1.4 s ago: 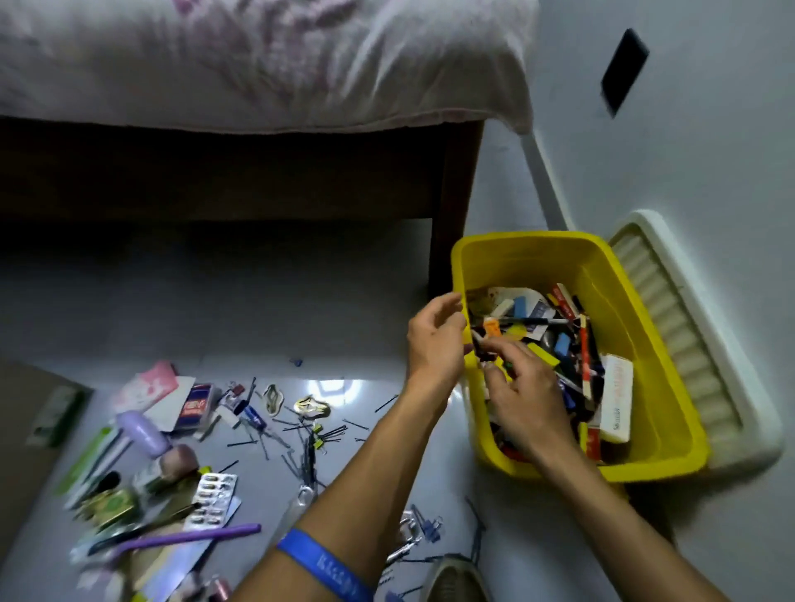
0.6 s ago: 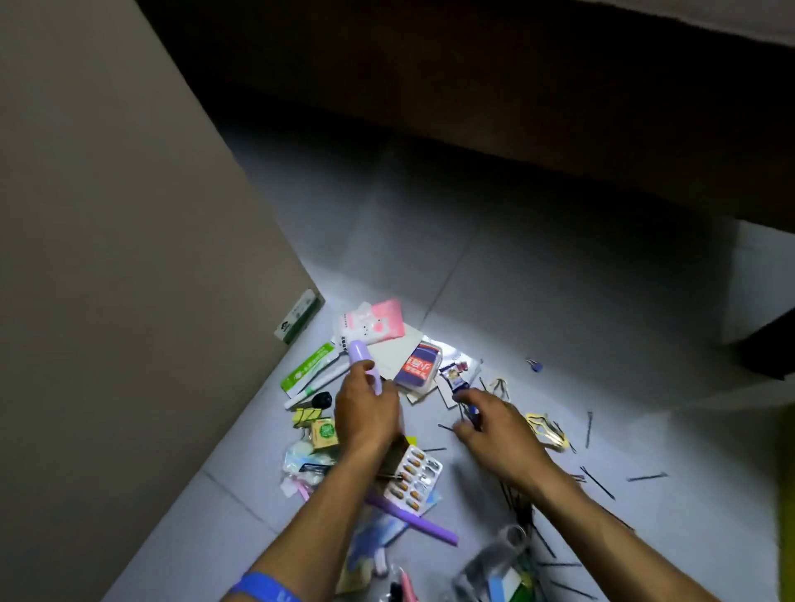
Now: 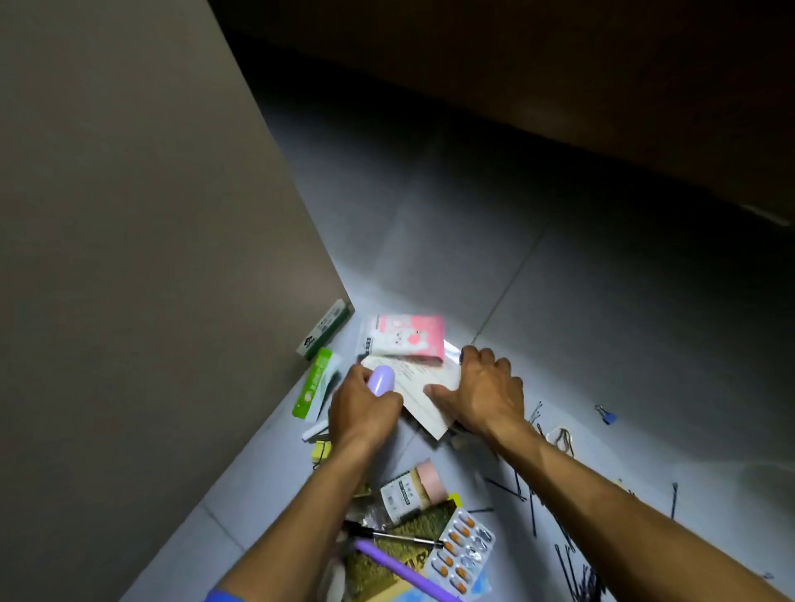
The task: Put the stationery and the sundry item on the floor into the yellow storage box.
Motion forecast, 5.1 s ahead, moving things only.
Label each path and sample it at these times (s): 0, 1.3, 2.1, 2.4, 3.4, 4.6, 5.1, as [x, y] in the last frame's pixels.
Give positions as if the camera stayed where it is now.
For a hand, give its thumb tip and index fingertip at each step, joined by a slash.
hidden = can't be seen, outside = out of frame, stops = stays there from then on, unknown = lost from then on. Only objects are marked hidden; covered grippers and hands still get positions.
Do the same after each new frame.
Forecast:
lilac stapler: [380, 381] [377, 427] [381, 505] [475, 485] hidden outside outside
white printed paper: [420, 387] [413, 357] [456, 509] [568, 488] outside stops
clear case with blue and red label: hidden [465, 400] outside outside hidden hidden hidden
green and white packet: [316, 382] [399, 428] [406, 509] [511, 499] hidden hidden hidden
long purple stick: [405, 572] [405, 572] [405, 572] [405, 572] [405, 572] [405, 572] outside
left hand: [390, 394]/[378, 387] [400, 451]/[384, 413] [415, 485]/[414, 479] [524, 479]/[523, 460] outside outside outside
right hand: [428, 388]/[464, 358] [423, 380]/[433, 353] [453, 557]/[445, 513] [569, 550]/[549, 492] outside outside outside

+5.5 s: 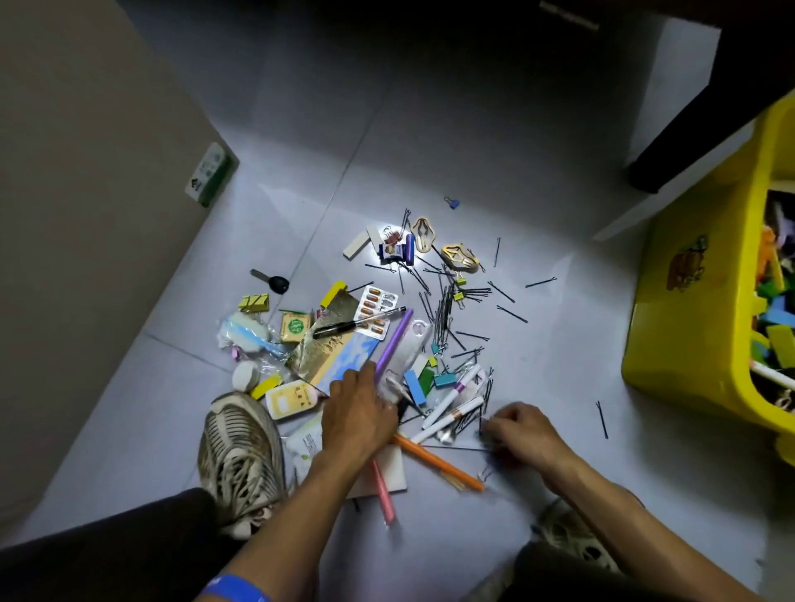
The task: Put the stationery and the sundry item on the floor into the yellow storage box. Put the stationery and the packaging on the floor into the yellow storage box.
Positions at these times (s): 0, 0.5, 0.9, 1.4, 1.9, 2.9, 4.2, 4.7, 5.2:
long purple stick: [393, 344] [397, 339] [402, 313] [446, 337] [460, 288] outside hidden hidden hidden
orange wrapped straw: [439, 462] [444, 473] [464, 406] [423, 453] hidden hidden hidden hidden hidden
white markers: [450, 406] [450, 406] [463, 387] [471, 370] [481, 348] hidden hidden hidden hidden
pink wrapped straw: [381, 490] [381, 490] [381, 490] [381, 490] [381, 490] hidden [366, 439] [374, 360] [383, 312]
white sponge block: [383, 472] [383, 472] [383, 472] [383, 472] [383, 472] [383, 472] [383, 472] [368, 419] [393, 390]
clear packet with white label: [306, 441] [306, 441] [306, 441] [306, 441] [306, 441] hidden [324, 430] [330, 405] [336, 380]
green block: hidden hidden hidden hidden hidden hidden [433, 471] [445, 472] [456, 474]
left hand: [391, 399]/[382, 373] [431, 443]/[431, 363] [433, 377]/[415, 326] [451, 357]/[440, 343] [469, 301]/[475, 310] [636, 205]/[638, 224] [333, 489]/[373, 421] [353, 408]/[368, 377] [354, 336]/[347, 339]
right hand: [480, 424]/[483, 425] [471, 518]/[463, 518] [485, 405]/[483, 414] [460, 366]/[444, 366] [484, 313]/[464, 320] [777, 264]/[726, 251] [444, 481]/[432, 459] [394, 441]/[392, 385] [416, 422]/[417, 402]

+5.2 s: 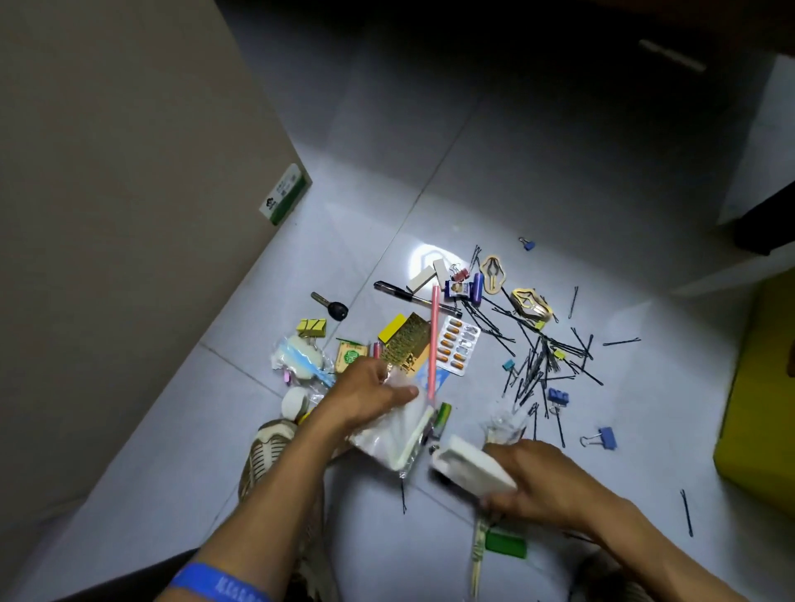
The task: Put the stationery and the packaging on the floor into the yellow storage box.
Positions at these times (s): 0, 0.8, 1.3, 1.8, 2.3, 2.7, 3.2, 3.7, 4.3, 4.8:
pink wrapped straw: [434, 344] [409, 385] [323, 382] [238, 360] [273, 368] [334, 378] [435, 369] outside outside outside
white sponge block: [473, 467] [452, 350] [354, 344] [263, 324] [306, 337] [368, 357] [479, 341] outside outside outside
clear packet with white label: [395, 428] [430, 395] [343, 395] [266, 371] [294, 385] [349, 402] [450, 402] outside outside outside
landscape postcard: [416, 354] [424, 445] [359, 426] [279, 399] [304, 406] [344, 429] [477, 453] outside outside hidden
bottle with yellow label: [338, 435] [338, 435] [344, 426] [349, 418] [380, 387] [401, 367] [545, 347] outside outside outside
small box with green emblem: [352, 356] [352, 356] [352, 356] [352, 356] [384, 310] hidden hidden hidden outside outside
clear bag with white and blue item: [302, 360] [302, 360] [302, 360] [302, 360] [340, 323] [401, 309] [508, 283] outside outside outside
yellow block: [391, 328] [391, 328] [391, 328] [391, 328] [418, 314] [420, 310] [434, 332] [449, 357] stops
left hand: [415, 379]/[408, 381] [422, 333]/[422, 341] [357, 352]/[337, 334] [268, 324]/[245, 313] [308, 337]/[288, 319] [371, 354]/[353, 328] [498, 352]/[487, 308] outside outside outside
right hand: [478, 488]/[477, 462] [439, 364]/[440, 360] [412, 355]/[432, 365] [362, 426]/[353, 401] [396, 355]/[382, 335] [395, 380]/[400, 351] [522, 355]/[541, 341] outside outside outside

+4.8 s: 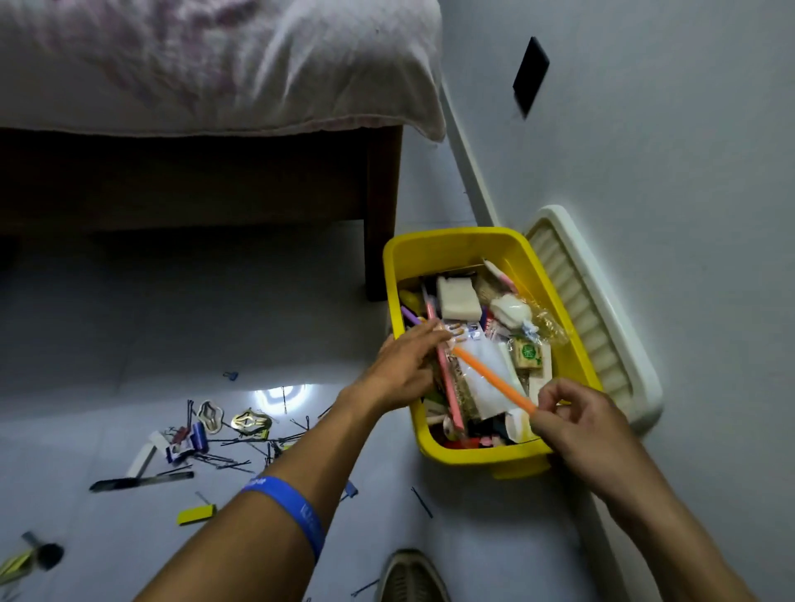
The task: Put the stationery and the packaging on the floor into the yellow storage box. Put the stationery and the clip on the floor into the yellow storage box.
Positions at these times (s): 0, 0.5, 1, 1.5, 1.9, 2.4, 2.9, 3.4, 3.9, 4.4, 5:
orange wrapped straw: [494, 379] [420, 319] stops
black-headed key: [45, 552] [45, 552] [45, 552] [45, 552] [45, 552] [45, 552] [45, 552] [45, 552] [45, 552] [45, 552] [160, 485]
yellow striped binder clip: [15, 567] [15, 567] [15, 567] [15, 567] [15, 567] [15, 567] [15, 567] [15, 567] [15, 567] [15, 567] [142, 498]
white tape roll: outside outside outside outside outside outside outside outside [136, 579] [160, 535] [160, 535]
yellow block: hidden hidden hidden [252, 555] [258, 546] [237, 529] stops
green block: outside outside outside outside outside outside outside outside [262, 568] [243, 533] [255, 544]
black block: outside outside outside outside outside outside outside outside [162, 589] [164, 567] [164, 567]
left hand: [424, 365]/[444, 330] [355, 390]/[352, 336] [271, 498]/[259, 448] [232, 572]/[235, 557] [246, 564]/[249, 537] outside outside outside/[142, 595] [145, 587]/[114, 559] [120, 570]/[83, 559] [146, 482]/[121, 459]
right hand: [522, 419]/[535, 418] [443, 405]/[446, 365] [323, 510]/[313, 481] [388, 509]/[399, 492] [382, 526]/[391, 493] outside/[358, 571] [311, 579]/[331, 569] outside outside [233, 568]/[215, 576] [211, 426]/[214, 390]

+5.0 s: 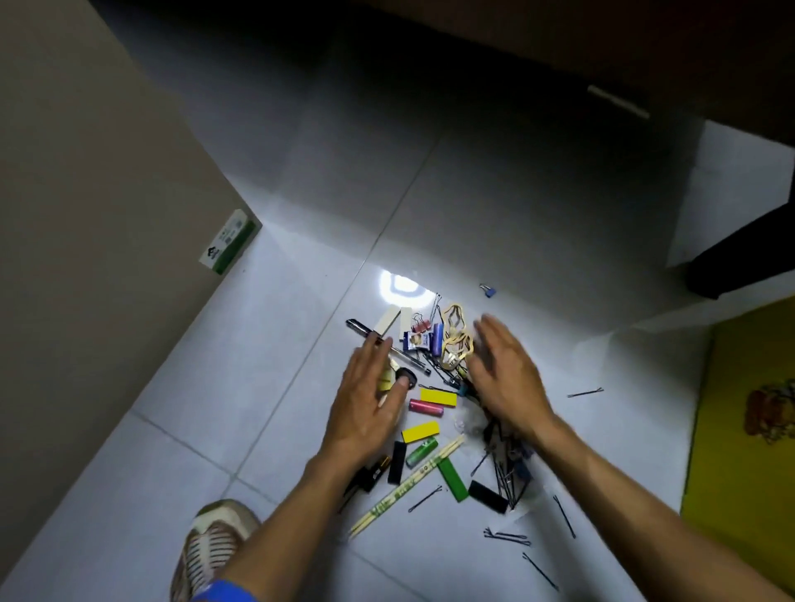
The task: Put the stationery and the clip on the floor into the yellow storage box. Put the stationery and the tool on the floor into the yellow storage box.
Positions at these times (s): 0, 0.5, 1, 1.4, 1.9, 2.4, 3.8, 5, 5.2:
black gel pen: [388, 346] [401, 365] [410, 374] [410, 374] [423, 314] [430, 272] [430, 272] [430, 272] [454, 253]
black-headed key: [404, 376] [410, 396] stops
yellow striped binder clip: [386, 379] [401, 392] [402, 393] [402, 393] [427, 362] [477, 370] hidden hidden hidden
gold hair clip: [494, 358] [494, 358] [494, 358] [492, 367] [490, 380] [488, 393] outside hidden hidden
gold hair clip: [455, 325] [507, 321] stops
blue battery: [437, 339] [437, 339] [437, 339] [437, 339] [448, 364] [557, 425] hidden [545, 467] [540, 438]
yellow block: [284, 510] [284, 510] [317, 490] [345, 474] [350, 480] stops
left hand: [397, 367]/[378, 327] [388, 371]/[374, 342] [342, 483]/[314, 459] [352, 471]/[327, 447] [437, 375]/[422, 360] [473, 391]/[483, 385] [617, 335]/[603, 309] [453, 336]/[448, 316] [459, 283]/[455, 249]
right hand: [466, 342]/[480, 303] [507, 380]/[510, 354] [548, 505]/[553, 495] [519, 468]/[523, 443] [448, 382]/[448, 374] [482, 394]/[473, 387] [685, 374]/[664, 360] [527, 451]/[542, 466] [520, 427]/[537, 440]

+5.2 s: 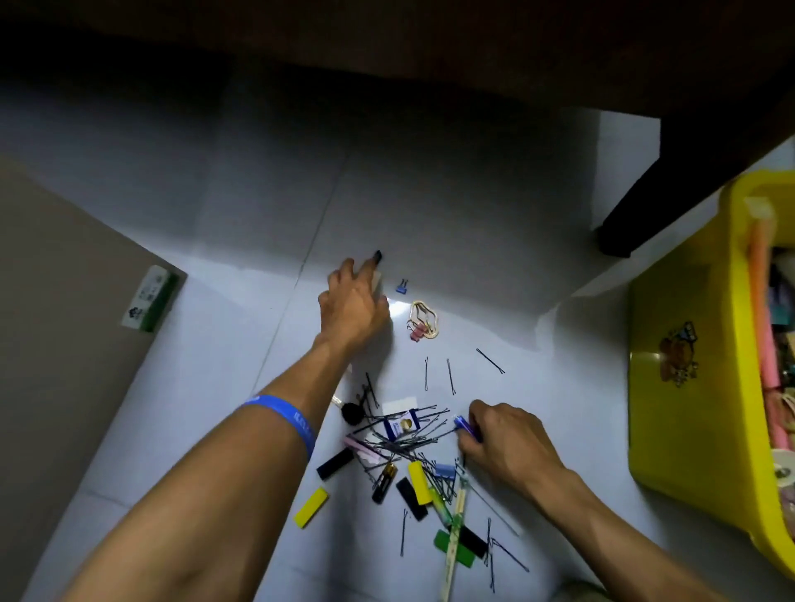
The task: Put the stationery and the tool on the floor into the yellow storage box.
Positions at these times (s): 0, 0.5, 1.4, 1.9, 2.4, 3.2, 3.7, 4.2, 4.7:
black gel pen: [371, 264] [349, 352] [298, 547] [326, 559] [352, 570] [239, 580] [321, 578] [324, 558] [307, 552]
wrapped chopsticks: [455, 536] [455, 536] [455, 536] [455, 536] [446, 581] [483, 541] [471, 564] [470, 559] [448, 524]
gold hair clip: [424, 319] [410, 312] [384, 431] [492, 596] hidden hidden hidden hidden hidden
blue battery: [467, 428] [423, 311] [455, 446] outside hidden hidden hidden hidden hidden
yellow block: [420, 483] [420, 483] [420, 483] [420, 483] [418, 481] hidden hidden [393, 489] [372, 470]
left hand: [382, 293]/[373, 261] [393, 352]/[392, 335] [391, 486]/[368, 480] [386, 521]/[390, 521] [412, 472]/[400, 479] [324, 507]/[307, 494] [399, 501]/[375, 490] [400, 495]/[382, 478] [378, 485]/[367, 468]
right hand: [459, 420]/[477, 429] [418, 313]/[429, 304] [427, 420]/[430, 431] [473, 528]/[463, 523] [441, 515]/[464, 539] [451, 502]/[468, 499] [445, 507]/[459, 498] [439, 525]/[456, 515] [426, 497]/[439, 500]

